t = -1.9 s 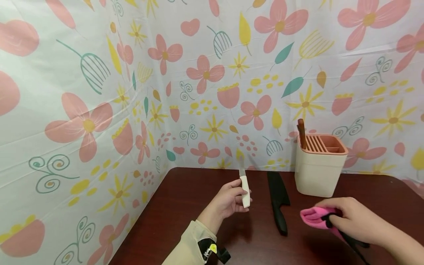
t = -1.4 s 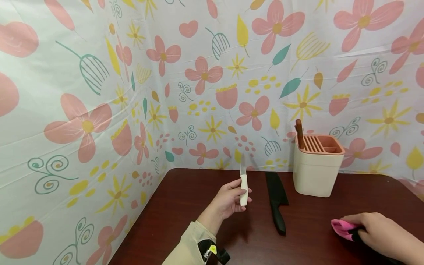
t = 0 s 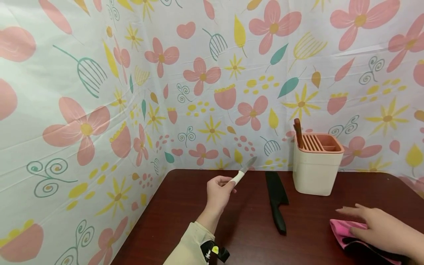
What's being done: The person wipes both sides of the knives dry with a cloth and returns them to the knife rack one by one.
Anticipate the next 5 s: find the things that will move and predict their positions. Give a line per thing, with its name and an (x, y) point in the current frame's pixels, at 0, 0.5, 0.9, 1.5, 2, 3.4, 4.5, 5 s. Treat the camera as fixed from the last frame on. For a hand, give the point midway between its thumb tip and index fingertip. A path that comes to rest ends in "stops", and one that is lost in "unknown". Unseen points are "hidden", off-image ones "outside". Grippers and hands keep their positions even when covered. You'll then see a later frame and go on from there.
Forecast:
small white-handled knife: (240, 175) (239, 175) (241, 167) (255, 142) (280, 122) hidden hidden hidden
left hand: (242, 180) (238, 176) (240, 167) (252, 133) (279, 102) (316, 104) (320, 132) (322, 130)
right hand: (349, 219) (343, 182) (337, 160) (330, 159) stops

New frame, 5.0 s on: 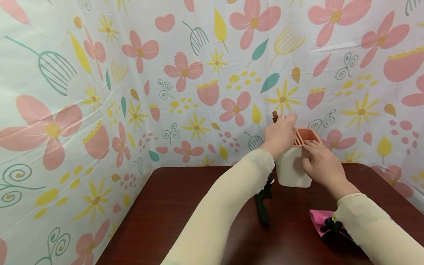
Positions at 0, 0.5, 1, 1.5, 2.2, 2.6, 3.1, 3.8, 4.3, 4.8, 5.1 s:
left hand: (302, 125) (306, 125) (302, 128) (302, 125) (300, 123) (295, 127) (262, 158) (263, 201) (266, 202) (265, 201) (264, 199)
right hand: (311, 151) (311, 152) (310, 151) (310, 151) (310, 152) (309, 153) (318, 183) (333, 227) (331, 226) stops

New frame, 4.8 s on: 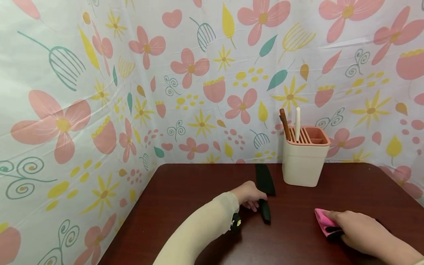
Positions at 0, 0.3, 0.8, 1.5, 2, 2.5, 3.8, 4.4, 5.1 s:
pink and black cloth: (331, 224) (331, 224) (334, 222) (325, 193) (293, 149) (250, 132) (243, 155) (245, 169) (251, 178)
large black knife: (265, 189) (265, 189) (261, 185) (256, 183) (253, 176) (252, 171) (250, 174) (250, 180) (253, 163)
left hand: (270, 199) (269, 198) (265, 192) (259, 183) (260, 180) (260, 177) (257, 177) (258, 178) (264, 181)
right hand: (339, 224) (338, 223) (340, 219) (328, 190) (301, 147) (259, 130) (252, 153) (254, 166) (257, 177)

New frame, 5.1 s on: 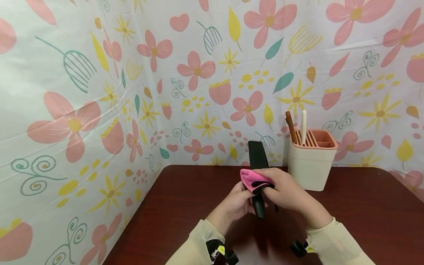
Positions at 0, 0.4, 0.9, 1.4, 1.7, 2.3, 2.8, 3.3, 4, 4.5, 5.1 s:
pink and black cloth: (256, 180) (257, 182) (260, 180) (257, 146) (253, 134) (248, 140) (248, 144) (246, 154) (250, 171) (253, 174) (257, 175)
large black knife: (258, 165) (257, 165) (256, 165) (257, 175) (257, 175) (258, 176) (258, 177) (254, 176) (250, 157) stops
left hand: (269, 183) (269, 182) (266, 182) (266, 182) (266, 183) (266, 182) (265, 181) (262, 179) stops
right hand: (262, 179) (263, 181) (268, 177) (265, 145) (260, 131) (257, 139) (257, 143) (255, 152) (261, 170) (261, 174) (264, 176)

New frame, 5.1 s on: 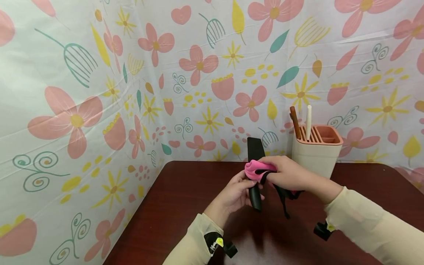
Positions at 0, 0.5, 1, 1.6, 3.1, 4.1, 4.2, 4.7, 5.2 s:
pink and black cloth: (261, 172) (262, 173) (257, 130) (245, 138) (250, 167) (258, 178) (256, 182) (254, 189) (255, 196)
large black knife: (256, 155) (255, 156) (257, 169) (256, 171) (254, 177) (254, 161) (254, 163) (255, 168) (258, 171)
right hand: (268, 173) (268, 172) (264, 130) (253, 139) (258, 166) (267, 175) (265, 178) (266, 186) (268, 194)

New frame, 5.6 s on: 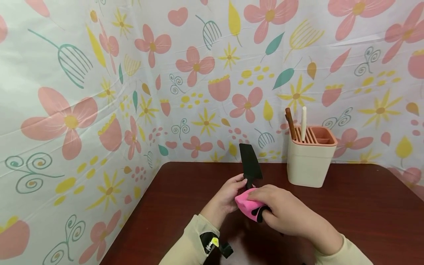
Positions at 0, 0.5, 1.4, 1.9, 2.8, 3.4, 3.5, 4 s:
pink and black cloth: (251, 205) (259, 212) (246, 189) (246, 192) (254, 213) (252, 188) stops
right hand: (263, 205) (266, 206) (258, 187) (258, 193) (265, 208) (263, 185) (260, 186) (262, 190)

